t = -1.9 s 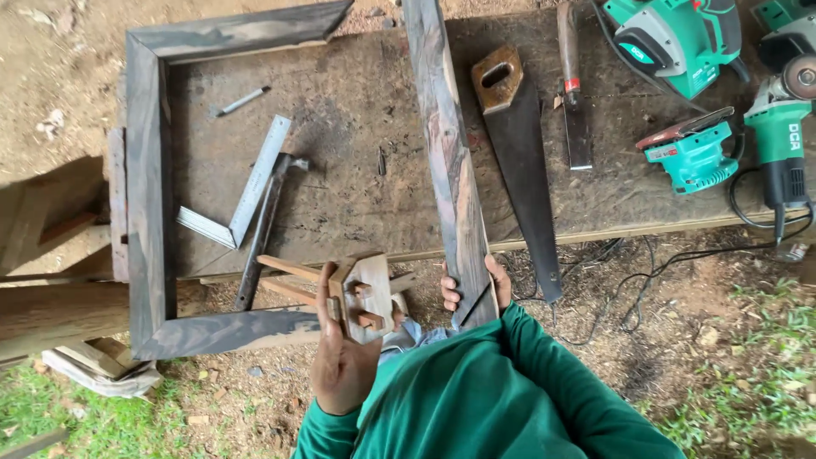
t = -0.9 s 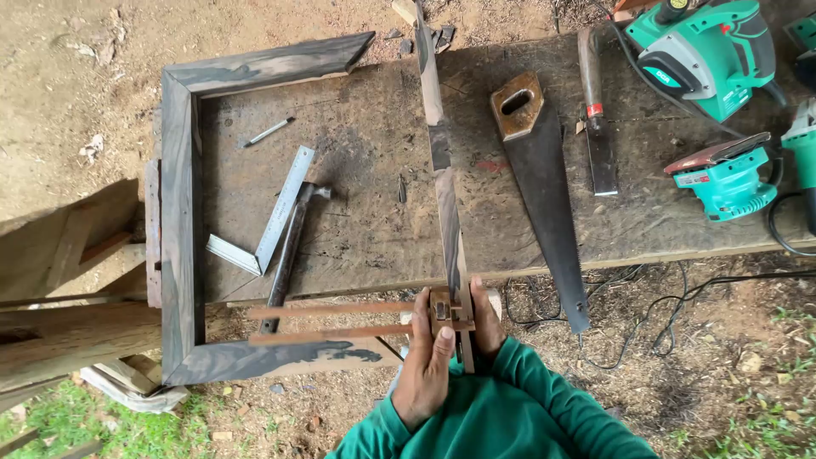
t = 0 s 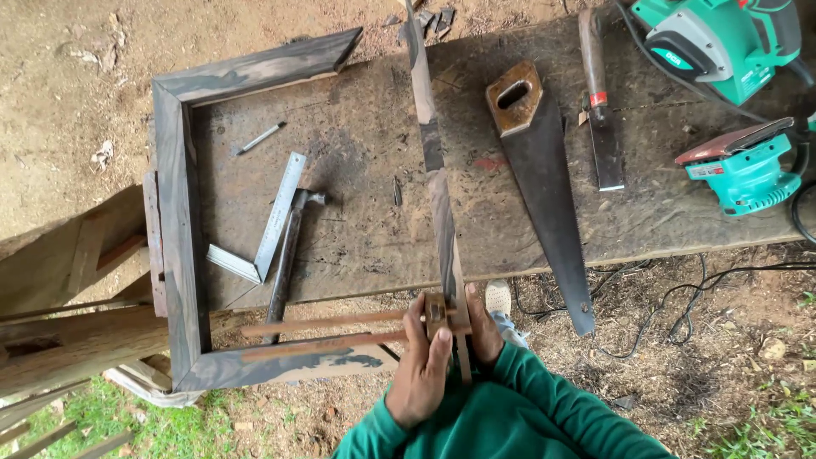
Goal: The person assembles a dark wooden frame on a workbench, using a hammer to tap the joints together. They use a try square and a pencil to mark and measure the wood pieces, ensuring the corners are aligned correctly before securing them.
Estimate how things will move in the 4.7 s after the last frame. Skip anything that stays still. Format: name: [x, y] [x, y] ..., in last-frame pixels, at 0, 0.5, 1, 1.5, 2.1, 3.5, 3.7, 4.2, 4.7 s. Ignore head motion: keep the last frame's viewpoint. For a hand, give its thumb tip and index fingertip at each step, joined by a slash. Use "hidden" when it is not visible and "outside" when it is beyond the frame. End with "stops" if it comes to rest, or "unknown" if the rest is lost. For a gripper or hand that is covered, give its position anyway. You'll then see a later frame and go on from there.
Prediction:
wooden marking gauge: [427, 321] [425, 238] [416, 158] [406, 88] [391, 36] [411, 336] [403, 334] [428, 349] [439, 348]
long dark wood rail: [437, 189] [441, 180] [448, 178] [455, 171] [455, 178] [444, 189] [442, 201] [440, 191] [439, 192]
left hand: [442, 327]/[420, 294] [444, 238]/[426, 214] [435, 149]/[419, 135] [423, 75]/[408, 70] [409, 21]/[398, 22] [385, 357]/[399, 299] [400, 356]/[395, 296] [449, 374]/[417, 315] [467, 369]/[427, 313]
right hand: [473, 289]/[439, 304] [487, 284]/[446, 309] [491, 282]/[457, 321] [501, 293]/[470, 332] [502, 301]/[479, 319] [491, 290]/[463, 315] [482, 292]/[456, 325] [485, 290]/[446, 314] [485, 289]/[439, 302]

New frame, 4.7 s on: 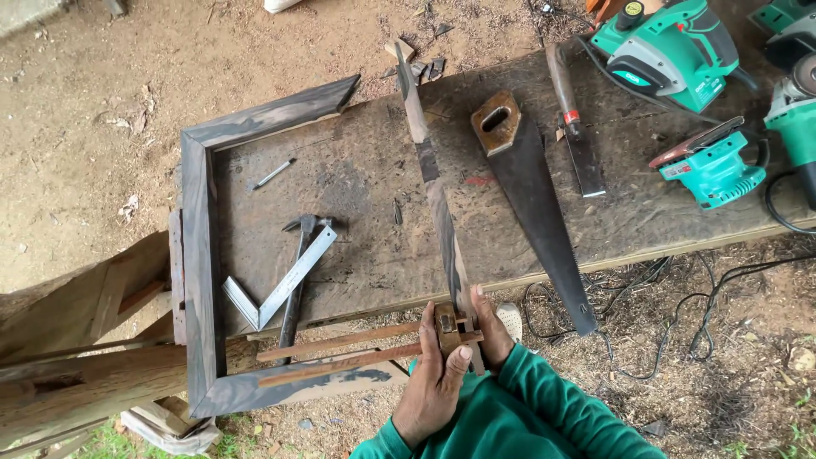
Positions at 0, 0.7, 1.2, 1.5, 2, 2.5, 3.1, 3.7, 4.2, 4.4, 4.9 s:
wooden marking gauge: [439, 331] [439, 325] [430, 277] [400, 255] [336, 333] [229, 381] outside [138, 363] [206, 272] [222, 276] [241, 280]
long dark wood rail: [436, 198] [436, 201] [435, 195] [441, 192] [435, 199] [316, 245] [303, 322] stops
short dark wood rail: [300, 384] [300, 384] [300, 384] [300, 384] [300, 384] [300, 384] [231, 403] [256, 392] [292, 375] [287, 385] [289, 387]
L-shaped dark wooden frame section: [199, 242] [199, 242] [199, 242] [199, 242] [199, 242] [199, 242] [199, 242] [223, 230] [247, 194] [254, 197] [252, 203]
left hand: [464, 346]/[428, 303] [460, 330]/[434, 293] [456, 285]/[434, 254] [409, 260]/[395, 230] [342, 351]/[333, 306] [244, 400]/[230, 361] outside [175, 360]/[136, 346] [238, 280]/[215, 248] [253, 284]/[226, 252] [277, 292]/[254, 262]
right hand: [482, 286]/[441, 302] [482, 286]/[444, 298] [487, 291]/[455, 301] [490, 292]/[472, 298] [489, 302]/[485, 297] [438, 335]/[461, 306] [347, 413]/[329, 358] [376, 398]/[360, 351] [416, 381]/[393, 351] [409, 390]/[384, 343] [402, 399]/[389, 359]

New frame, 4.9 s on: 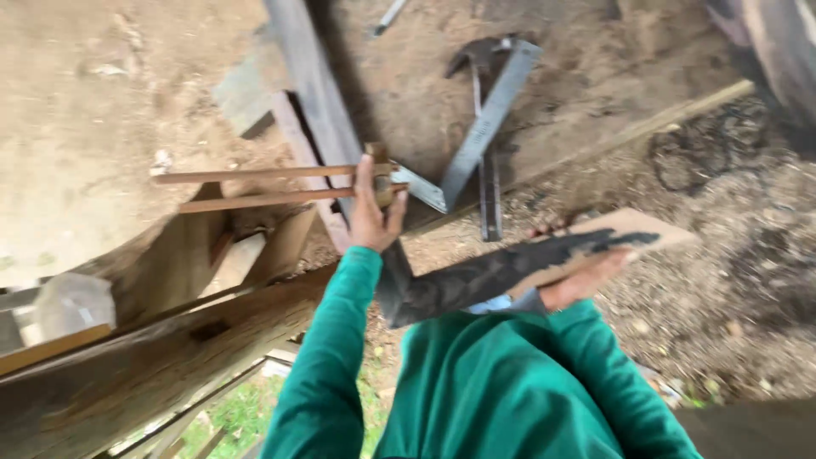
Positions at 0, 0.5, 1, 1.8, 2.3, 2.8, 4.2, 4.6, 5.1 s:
wooden marking gauge: [370, 179] [372, 165] [395, 130] [392, 117] stops
short dark wood rail: [529, 265] [537, 246] [527, 252] [541, 253] [559, 253] [526, 268] [534, 263] stops
L-shaped dark wooden frame section: [319, 102] [314, 85] [328, 111] [321, 109] [324, 123] [329, 129] [334, 121] stops
claw hammer: [486, 134] [486, 134] [486, 134] [498, 124] [592, 139] [392, 250] [382, 262] [388, 267] [383, 256]
left hand: [402, 194]/[364, 162] [404, 194]/[372, 154] [412, 166]/[414, 125] [520, 204]/[487, 162] [527, 272]/[537, 215] [380, 294]/[372, 266] [379, 273]/[393, 247] stops
right hand: [623, 261]/[573, 228] [620, 245]/[603, 219] [597, 225]/[566, 216] [573, 249]/[558, 246] [577, 253]/[558, 245] [574, 259]/[565, 249] [581, 257]/[568, 247] [584, 255]/[570, 248] [585, 257]/[567, 253]

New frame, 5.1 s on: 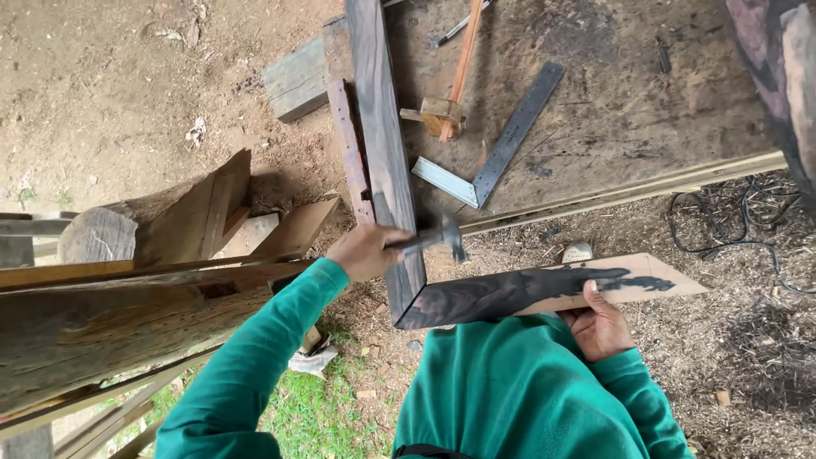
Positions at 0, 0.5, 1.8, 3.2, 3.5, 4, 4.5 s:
short dark wood rail: [542, 289] [543, 292] [545, 302] [552, 311] [549, 316] [556, 319] [559, 320]
L-shaped dark wooden frame section: [380, 121] [378, 124] [386, 136] stops
claw hammer: [405, 244] [403, 243] [407, 246] [402, 263] [409, 258] [438, 255] [428, 263]
left hand: [402, 260]/[415, 241] [397, 262]/[412, 243] [408, 265]/[416, 244] [399, 276]/[411, 254] [434, 275]/[444, 254] [458, 272]/[465, 262] [441, 285]/[433, 283]
right hand: [592, 286]/[575, 280] [591, 288]/[573, 283] [599, 294]/[577, 289] [610, 301]/[594, 295] [605, 304]/[591, 296] [604, 312]/[595, 305] [605, 309]/[589, 303]

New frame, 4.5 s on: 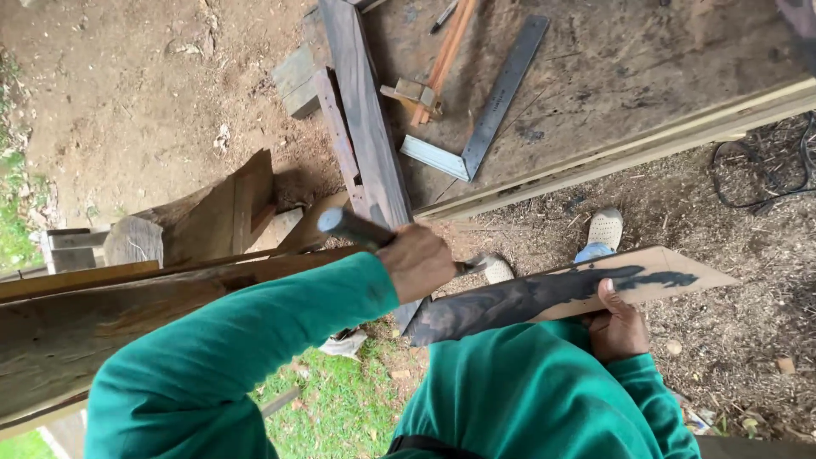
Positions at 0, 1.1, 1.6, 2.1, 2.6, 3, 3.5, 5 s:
wooden marking gauge: [418, 94] [418, 94] [418, 94] [418, 94] [418, 94] [418, 94] [418, 94] [552, 63]
short dark wood rail: [561, 295] [567, 288] [574, 285] [601, 284] [767, 254] outside outside [661, 28]
claw hammer: [411, 250] [404, 231] [414, 238] [414, 245] [486, 126] [532, 53] [523, 77] [523, 77]
left hand: [427, 271]/[420, 269] [426, 253]/[418, 254] [445, 254]/[447, 240] [433, 269]/[430, 265] [474, 166]/[465, 132] [528, 88]/[510, 68] [684, 182]/[662, 116] [545, 94]/[526, 60]
right hand: [608, 279]/[592, 274] [619, 282]/[602, 279] [623, 277]/[610, 271] [650, 277]/[640, 267] outside/[807, 259] outside outside [651, 110]/[602, 134]

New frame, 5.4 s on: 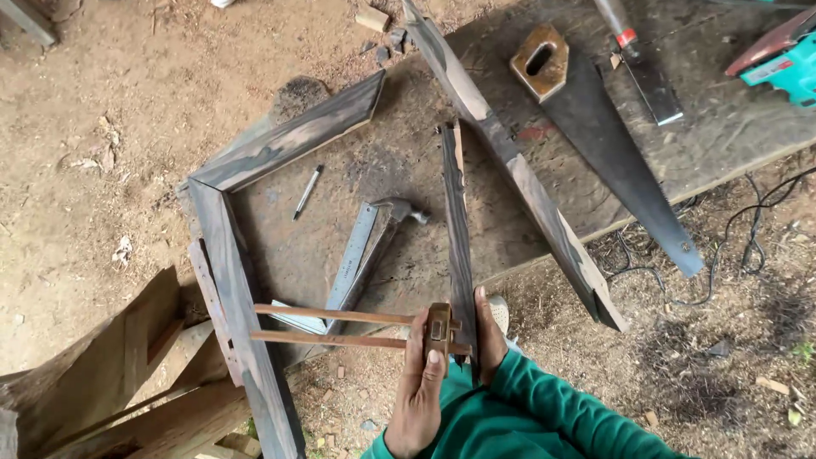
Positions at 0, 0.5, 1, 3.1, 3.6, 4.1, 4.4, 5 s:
wooden marking gauge: [431, 331] [395, 339] [375, 352] hidden hidden [336, 430] [403, 367] [499, 376]
long dark wood rail: [506, 150] [506, 150] [506, 150] [547, 190] [493, 176] [489, 170] [501, 173] [495, 206]
short dark wood rail: [459, 249] [446, 246] [418, 243] [439, 209] stops
left hand: [433, 354]/[421, 315] [399, 347]/[383, 314] [371, 358]/[353, 326] unknown
right hand: [482, 293]/[445, 305] [450, 299]/[447, 306] [415, 311]/[408, 303] [586, 171]/[551, 157] [501, 160]/[481, 167] [508, 170]/[496, 150] [527, 285]/[504, 306] [532, 322]/[496, 334]

